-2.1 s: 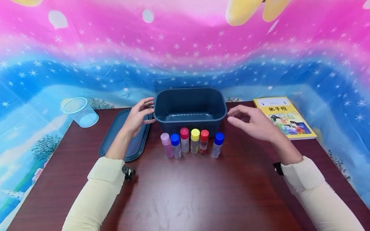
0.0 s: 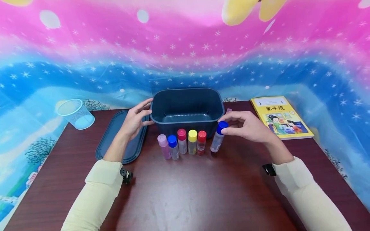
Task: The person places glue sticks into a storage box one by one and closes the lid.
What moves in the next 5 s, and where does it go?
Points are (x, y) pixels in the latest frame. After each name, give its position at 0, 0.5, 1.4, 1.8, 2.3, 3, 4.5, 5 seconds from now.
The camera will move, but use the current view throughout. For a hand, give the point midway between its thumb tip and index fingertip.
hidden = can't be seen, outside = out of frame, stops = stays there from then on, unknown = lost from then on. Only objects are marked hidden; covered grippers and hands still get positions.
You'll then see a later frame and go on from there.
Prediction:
clear glue stick with blue cap: (219, 137) (220, 128) (221, 113) (217, 106) (210, 104) (202, 98) (194, 101) (193, 103)
right hand: (223, 127) (228, 118) (235, 99) (231, 93) (222, 92) (210, 87) (197, 89) (194, 92)

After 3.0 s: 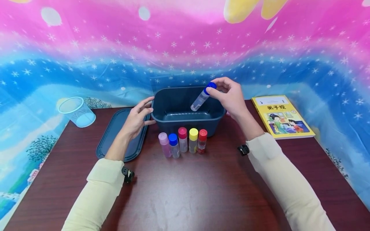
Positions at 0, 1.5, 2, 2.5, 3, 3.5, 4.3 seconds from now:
clear glue stick with blue cap: (203, 97) (195, 100) (194, 102) stops
right hand: (211, 85) (198, 87) (195, 90) (194, 94) (194, 95) (196, 91) (201, 90)

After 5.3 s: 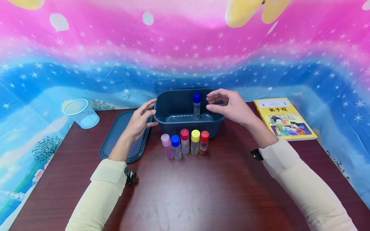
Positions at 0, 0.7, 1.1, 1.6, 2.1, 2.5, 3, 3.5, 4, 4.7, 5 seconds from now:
glue stick with red cap and red label: (204, 142) (204, 142) (204, 142) (204, 142) (204, 143) (204, 143) (207, 140) (211, 132) (214, 125) (216, 108) (214, 104)
right hand: (209, 102) (208, 114) (207, 125) (204, 136) (204, 138) (204, 138) (209, 132) (214, 121) (220, 113) (228, 95) (225, 92)

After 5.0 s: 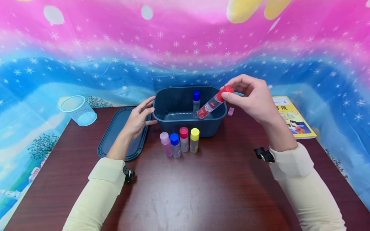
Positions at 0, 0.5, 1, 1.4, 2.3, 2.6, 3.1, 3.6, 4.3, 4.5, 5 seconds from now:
glue stick with red cap and red label: (214, 103) (208, 102) (206, 103) (203, 103) (200, 107) (200, 108) stops
right hand: (226, 90) (214, 91) (210, 92) (206, 93) (201, 98) (200, 100) (199, 102) (200, 101) (203, 99) (202, 104) (199, 115)

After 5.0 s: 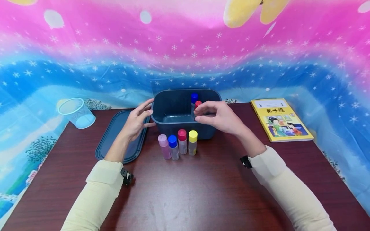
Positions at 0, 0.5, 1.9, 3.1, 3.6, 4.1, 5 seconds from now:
glue stick with yellow cap: (193, 143) (193, 143) (194, 142) (203, 122) (205, 112) (207, 104) (204, 110)
right hand: (197, 117) (197, 125) (192, 137) (208, 109) (214, 100) (215, 92) (206, 102)

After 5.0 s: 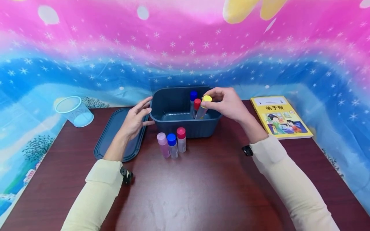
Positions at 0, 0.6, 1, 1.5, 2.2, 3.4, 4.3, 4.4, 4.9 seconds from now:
glue stick with yellow cap: (203, 108) (201, 112) (200, 116) stops
left hand: (153, 102) (153, 102) (153, 103) (153, 103) (153, 102) (145, 109) (159, 130) (161, 133) (165, 137)
right hand: (205, 101) (201, 107) (200, 110) (200, 111) (199, 111) (217, 94) (222, 94) stops

